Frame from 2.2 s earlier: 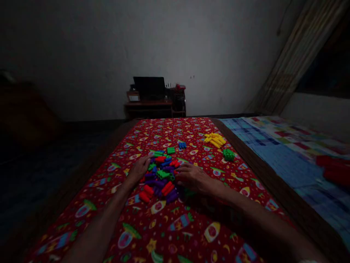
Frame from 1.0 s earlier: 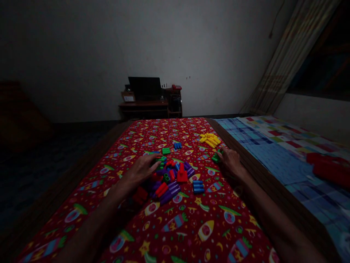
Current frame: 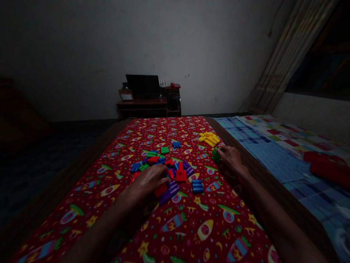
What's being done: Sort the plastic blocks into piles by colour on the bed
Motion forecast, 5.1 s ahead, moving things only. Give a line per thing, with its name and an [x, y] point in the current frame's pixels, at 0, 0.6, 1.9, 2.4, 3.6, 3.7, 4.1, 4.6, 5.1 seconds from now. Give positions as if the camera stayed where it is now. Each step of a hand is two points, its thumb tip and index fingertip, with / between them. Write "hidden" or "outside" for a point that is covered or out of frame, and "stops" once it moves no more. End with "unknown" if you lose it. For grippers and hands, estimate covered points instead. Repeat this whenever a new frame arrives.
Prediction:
green plastic block: hidden [181, 172] [218, 159] [218, 159] [218, 159] hidden hidden hidden hidden
green plastic block: [151, 154] [151, 154] [157, 149] [206, 150] [213, 148] [213, 148] [213, 148] hidden hidden
green plastic block: [144, 167] [144, 167] hidden hidden [183, 173] [193, 162] [215, 155] hidden hidden
left hand: [168, 178]/[166, 178] [179, 169]/[174, 176] [156, 152]/[156, 149] [165, 164]/[165, 159] [183, 176]/[185, 164] [181, 173]/[184, 165] [167, 161]/[171, 160] [147, 158]/[152, 157] [136, 160]/[143, 158]
right hand: [217, 150]/[219, 152] [184, 178]/[179, 170] [192, 166]/[185, 159] [205, 153]/[206, 154] [187, 177]/[180, 174] [195, 165]/[192, 165] [217, 153]/[215, 154] [206, 152]/[209, 156] [218, 146]/[215, 145]

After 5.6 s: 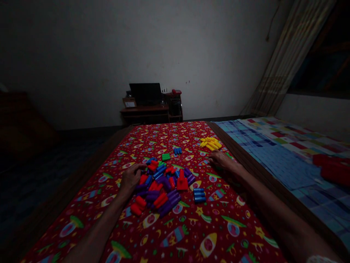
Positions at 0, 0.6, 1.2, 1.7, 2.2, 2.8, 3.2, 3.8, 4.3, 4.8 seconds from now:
green plastic block: [166, 157] [166, 157] [166, 157] [164, 158] [212, 151] hidden hidden hidden hidden hidden
green plastic block: [161, 164] [161, 164] [161, 164] [161, 164] [161, 164] [161, 164] [177, 159] [205, 150] [214, 163] [186, 178]
purple plastic block: hidden hidden hidden hidden hidden hidden hidden [200, 149] [207, 163] [177, 178]
left hand: [140, 170]/[146, 167] [140, 170]/[146, 167] [140, 170]/[147, 168] [140, 171]/[146, 168] [140, 170]/[147, 168] [140, 171]/[147, 168] [140, 172]/[147, 169] [140, 171]/[147, 168] [141, 168]/[147, 166] [179, 181]/[178, 179]
right hand: [209, 159]/[212, 163] [216, 154]/[216, 152] [215, 157]/[214, 156] [168, 162]/[163, 159] [212, 152]/[210, 152] [200, 153]/[199, 156] [162, 167]/[156, 170] [207, 149]/[204, 147] [215, 160]/[213, 161] [198, 172]/[194, 172]

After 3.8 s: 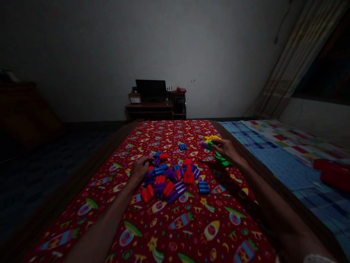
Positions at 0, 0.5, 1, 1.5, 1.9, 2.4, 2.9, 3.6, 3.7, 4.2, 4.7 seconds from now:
green plastic block: [210, 146] [218, 159] [192, 171] [200, 169] [221, 156] [221, 156] hidden hidden hidden hidden hidden
purple plastic block: [205, 145] [211, 159] [183, 170] [189, 171] [169, 162] [158, 162] [154, 160] stops
blue plastic block: [183, 147] [183, 147] [183, 147] [183, 147] [183, 147] [183, 147] [182, 147] [192, 143] stops
small red plastic block: [188, 162] [188, 162] [188, 162] [188, 162] [188, 162] [188, 162] [188, 162] [188, 162] [188, 162] [184, 164] [179, 155]
left hand: [148, 163]/[154, 161] [149, 160]/[154, 159] [185, 173]/[184, 172] [186, 173]/[185, 173] [171, 162]/[169, 163] [162, 161]/[161, 162] [154, 160]/[155, 160] stops
right hand: [212, 146]/[209, 144] [220, 156]/[217, 157] [203, 166]/[200, 166] [202, 169]/[200, 171] [225, 158]/[224, 157] [224, 154]/[221, 153] [185, 148]/[181, 144] [194, 144]/[195, 145] [194, 146]/[195, 147] [183, 168]/[182, 164] [188, 169]/[183, 168]

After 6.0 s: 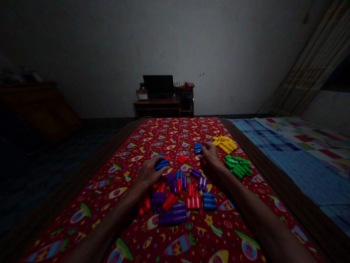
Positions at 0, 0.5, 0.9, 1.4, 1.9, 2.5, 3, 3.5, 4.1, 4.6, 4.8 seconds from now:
blue plastic block: [162, 164] [172, 169] [204, 148] [205, 150] hidden hidden hidden hidden hidden hidden hidden
blue plastic block: hidden hidden [163, 165] [169, 163] [198, 146] hidden hidden hidden hidden hidden hidden
blue plastic block: [159, 156] [159, 156] [159, 156] [159, 156] [161, 156] [160, 149] [194, 143] [198, 146] hidden hidden hidden
blue plastic block: hidden [144, 169] [144, 169] [144, 169] hidden hidden hidden [145, 168] [149, 156] [163, 153] [167, 153]
left hand: [168, 167]/[166, 161] [175, 172]/[171, 159] [166, 166]/[166, 156] [170, 162]/[167, 156] [160, 155]/[161, 153] [163, 152]/[162, 145] [166, 158]/[166, 150] [141, 172]/[144, 169] [147, 158]/[147, 159] [162, 156]/[163, 157] [166, 156]/[168, 156]
right hand: [201, 147]/[199, 143] [178, 164]/[173, 165] [206, 150]/[202, 148] [178, 163]/[171, 157] [199, 145]/[196, 143] [198, 144]/[194, 144] [193, 144]/[191, 144] [206, 149]/[203, 151] [198, 141]/[198, 139] [185, 142]/[184, 139] [170, 154]/[167, 154]

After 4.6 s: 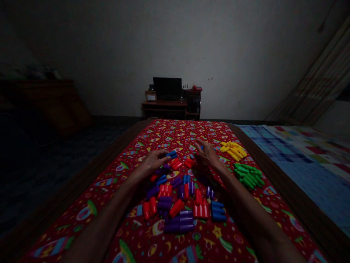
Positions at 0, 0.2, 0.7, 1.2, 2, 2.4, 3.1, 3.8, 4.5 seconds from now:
blue plastic block: [172, 155] [176, 155] [209, 151] hidden hidden hidden hidden hidden hidden
blue plastic block: [161, 180] [161, 180] [164, 178] [178, 156] [205, 150] hidden hidden hidden hidden
blue plastic block: [186, 179] [186, 179] [186, 179] [186, 179] [191, 185] [190, 176] [187, 160] [207, 149] hidden
blue plastic block: [218, 211] [218, 211] [218, 211] [218, 211] [218, 211] [218, 211] [218, 211] [218, 211] [187, 157]
left hand: [171, 158]/[171, 159] [175, 159]/[176, 159] [163, 182]/[164, 179] [177, 155]/[175, 156] [199, 192]/[203, 184] [192, 181]/[193, 177] [189, 173]/[189, 168] [209, 210]/[211, 205] [188, 158]/[187, 157]
right hand: [194, 145]/[192, 142] [179, 157]/[176, 156] [210, 146]/[211, 152] [188, 152]/[187, 158] [208, 144]/[207, 148] [198, 155]/[197, 160] [190, 156]/[190, 161] [210, 146]/[208, 146] [191, 157]/[188, 159]

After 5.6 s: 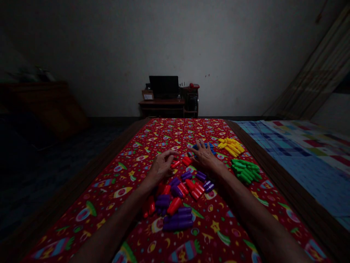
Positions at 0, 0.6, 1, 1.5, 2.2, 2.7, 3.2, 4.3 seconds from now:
small red plastic block: [187, 161] [187, 161] [187, 161] [191, 161] [210, 161] stops
large red plastic block: [195, 189] [195, 189] [195, 189] [195, 189] [188, 195] hidden hidden hidden
left hand: [174, 157]/[177, 156] [176, 159]/[181, 160] [174, 159]/[180, 159] [174, 169]/[178, 162] [189, 177]/[194, 175] [168, 183]/[174, 175] [146, 179]/[149, 176] [150, 189]/[156, 182]
right hand: [192, 157]/[189, 148] [196, 151]/[197, 143] [195, 146]/[197, 139] [193, 165]/[189, 162] [189, 185]/[187, 176] [185, 185]/[178, 179] [176, 212]/[177, 198] [209, 173]/[208, 165]

